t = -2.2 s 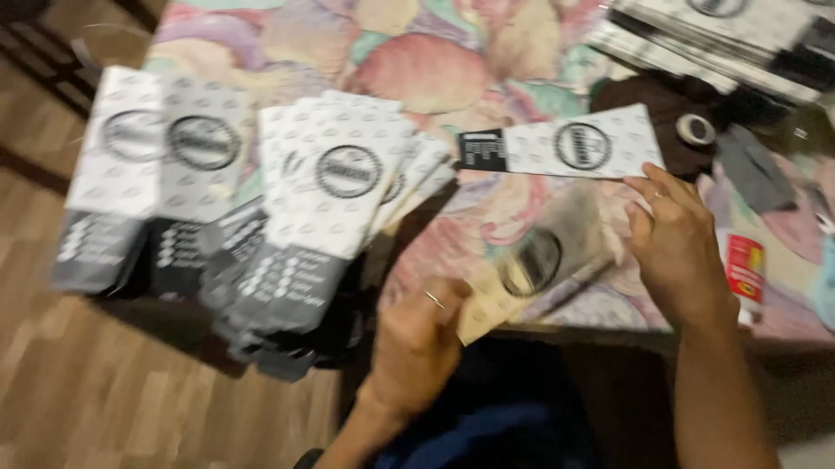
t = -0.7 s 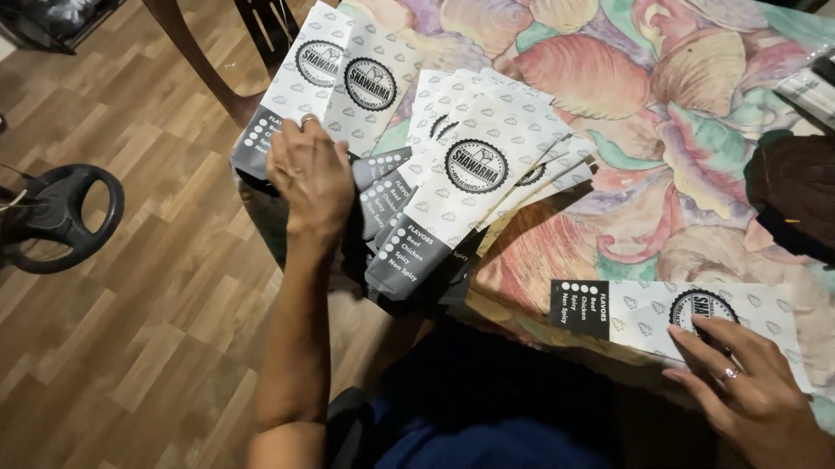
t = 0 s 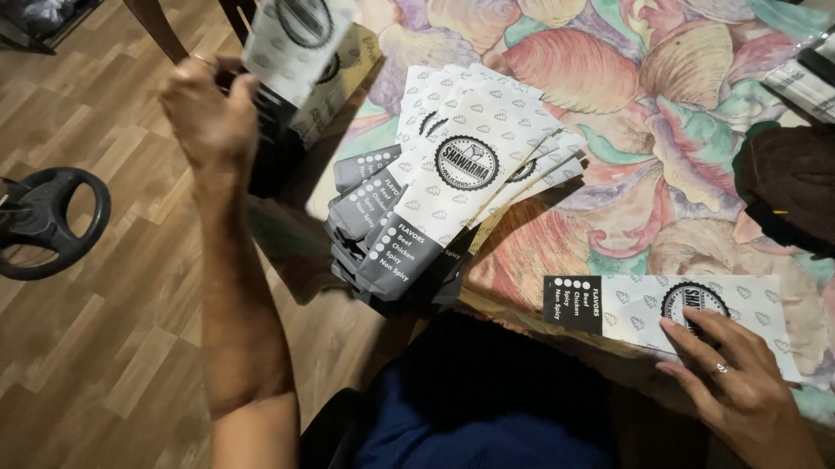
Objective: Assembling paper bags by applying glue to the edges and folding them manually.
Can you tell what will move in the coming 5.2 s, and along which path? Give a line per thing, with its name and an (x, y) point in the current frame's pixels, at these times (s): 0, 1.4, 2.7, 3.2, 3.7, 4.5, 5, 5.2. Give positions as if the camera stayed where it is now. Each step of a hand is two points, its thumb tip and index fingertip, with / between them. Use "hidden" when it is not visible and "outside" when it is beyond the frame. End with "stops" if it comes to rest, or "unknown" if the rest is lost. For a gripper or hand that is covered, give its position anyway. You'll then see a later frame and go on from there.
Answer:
single shawarma paper bag: (672, 317) (671, 309) (759, 317) stops
neat stack of paper bags: (287, 65) (310, 84) (278, 134) (595, 202) (821, 409) (777, 398) (815, 360) (759, 317)
left hand: (252, 78)/(240, 65) (317, 152)/(244, 73) (298, 209)/(227, 146) (518, 381)/(469, 280) outside/(652, 350) outside (620, 450)/(649, 403) (625, 422)/(638, 333)
right hand: (669, 371)/(670, 322) (666, 370)/(676, 318) (654, 368)/(689, 313) (717, 454)/(680, 314) (698, 417)/(770, 400) (756, 408)/outside (789, 415)/outside (759, 423)/(827, 399)

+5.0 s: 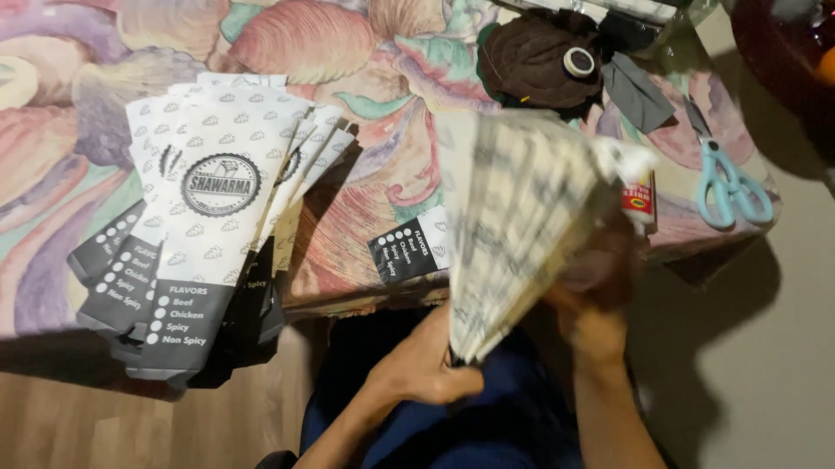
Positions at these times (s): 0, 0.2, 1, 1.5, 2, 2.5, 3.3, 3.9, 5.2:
neat stack of paper bags: (515, 234) (491, 212) (514, 209) (512, 163) (463, 181) (463, 177) (466, 183) (461, 182) (465, 229)
left hand: (473, 373)/(484, 317) (465, 348)/(448, 264) (512, 339)/(424, 232) (473, 298)/(402, 170) (424, 266)/(392, 173) (429, 261)/(394, 169) (440, 271)/(398, 180) (423, 289)/(394, 180) (396, 326)/(390, 222)
right hand: (548, 278)/(633, 206) (546, 291)/(582, 244) (494, 265)/(534, 229) (490, 209)/(531, 182) (538, 218)/(539, 203) (438, 268)/(435, 255) (541, 201)/(551, 171) (549, 202)/(552, 156) (542, 199)/(561, 162)

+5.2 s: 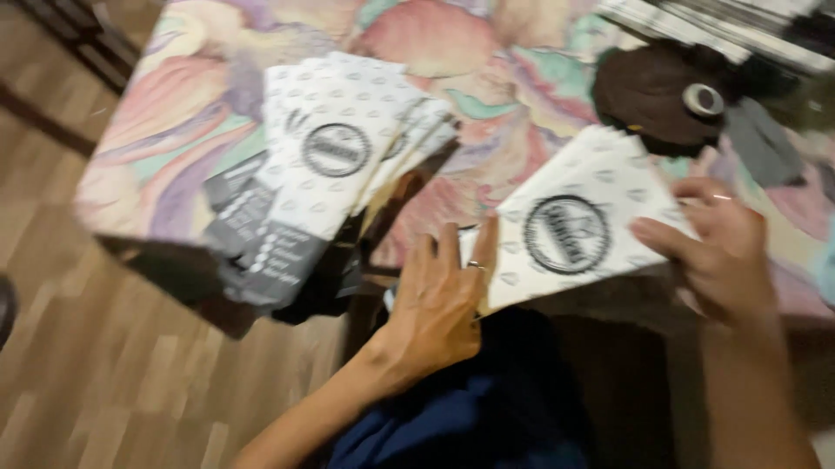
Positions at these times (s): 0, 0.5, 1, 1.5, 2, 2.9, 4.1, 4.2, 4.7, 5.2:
single shawarma paper bag: (584, 247) (584, 247) (584, 247) (584, 247) (570, 235) (598, 218) (561, 36) (574, 39) (552, 18) (564, 21)
neat stack of paper bags: (561, 234) (516, 204) (95, 87) (147, 116) (136, 131) stops
fanned pile of paper bags: (320, 182) (320, 182) (320, 182) (320, 182) (320, 182) (337, 187) (333, 189) (334, 187) (332, 176) (341, 183)
left hand: (464, 313)/(487, 212) (376, 199)/(427, 177) (119, 170)/(26, 60) (196, 162)/(93, 111) (221, 128)/(151, 107) (345, 181)/(271, 189) (346, 167)/(267, 156) (350, 177)/(270, 136) (382, 227)/(334, 140) (333, 180)/(291, 201)

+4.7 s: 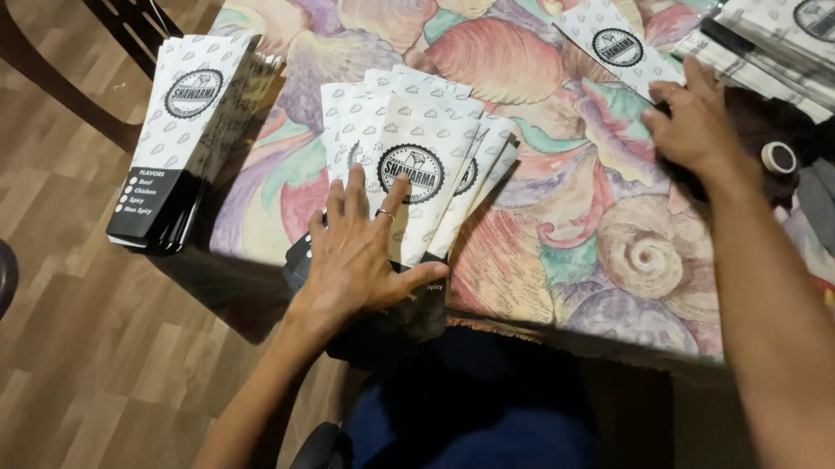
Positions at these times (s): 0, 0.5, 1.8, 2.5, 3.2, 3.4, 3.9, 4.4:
fanned pile of paper bags: (402, 208) (409, 216) (439, 208) (339, 103) (343, 164) (351, 173) stops
shawarma paper bag: hidden hidden hidden hidden hidden hidden (588, 202) (630, 230)
shawarma paper bag: hidden hidden hidden hidden hidden hidden (539, 194) (555, 202)
left hand: (444, 265)/(401, 167) (396, 210)/(346, 224) (418, 189)/(372, 203) (317, 127)/(304, 125) (346, 185)/(361, 147) (409, 203)/(405, 156) (593, 252)/(583, 203) (570, 276)/(577, 239)
right hand: (645, 114)/(647, 87) (448, 289)/(482, 206) (467, 266)/(505, 199) (534, 260)/(538, 209) (551, 278)/(551, 246) (553, 275)/(552, 246) (595, 292)/(605, 256) (673, 307)/(673, 296)

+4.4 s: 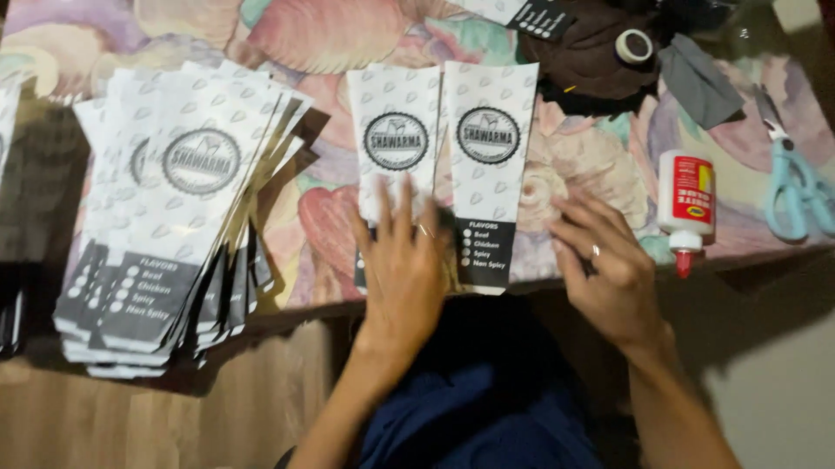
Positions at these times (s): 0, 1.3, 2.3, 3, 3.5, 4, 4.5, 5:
shawarma paper bag: (487, 176) (509, 155) (562, 153) stops
shawarma paper bag: (398, 172) (404, 175) (447, 171) (483, 163) (484, 160) (480, 160) (485, 164) (505, 158)
shawarma paper bag: hidden (416, 164) (416, 164) (416, 164) (416, 164) (416, 164) (403, 170) (441, 163)
left hand: (447, 240)/(436, 202) (515, 260)/(516, 258) (466, 288)/(489, 245) (500, 286)/(496, 269) (501, 280)/(498, 271) (475, 269)/(494, 258) (416, 277)/(419, 253) (484, 255)/(480, 234)
right hand: (547, 241)/(542, 230) (534, 262)/(542, 263) (595, 254)/(584, 236) (503, 294)/(506, 270) (516, 280)/(518, 271) (513, 268)/(517, 262) (503, 277)/(490, 262) (518, 262)/(508, 252)

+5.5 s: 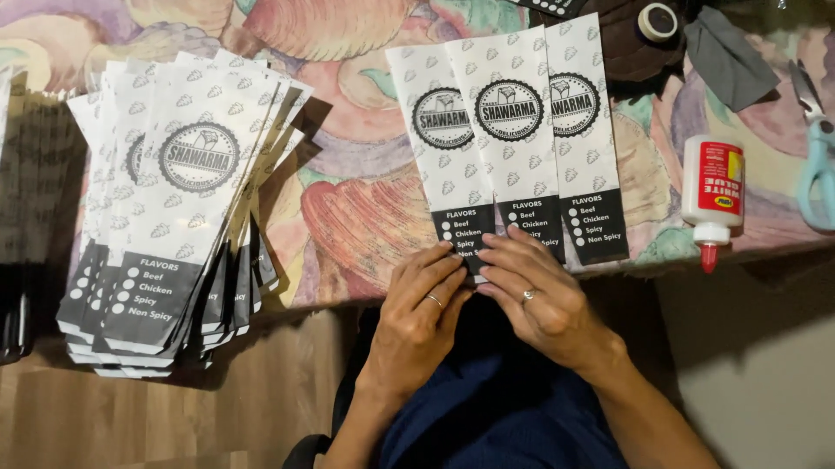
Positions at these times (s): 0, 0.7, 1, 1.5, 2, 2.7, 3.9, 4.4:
fanned pile of paper bags: (180, 211) (180, 211) (180, 211) (179, 198) (160, 221) stops
shawarma paper bag: hidden hidden hidden hidden (359, 164) (384, 168) stops
shawarma paper bag: hidden hidden hidden hidden (259, 183) (259, 183) (296, 164) (322, 170)
left hand: (470, 286)/(465, 271) (449, 271)/(461, 261) (451, 270)/(460, 265) (195, 267)/(156, 247) (404, 249)/(388, 214) (407, 297)/(400, 286) (344, 278)/(349, 249) (344, 296)/(335, 283)
right hand: (479, 284)/(482, 273) (493, 266)/(491, 263) (522, 266)/(484, 255) (472, 275)/(462, 262) (470, 276)/(460, 259) (425, 299)/(426, 284) (438, 277)/(414, 272) (419, 281)/(394, 273)

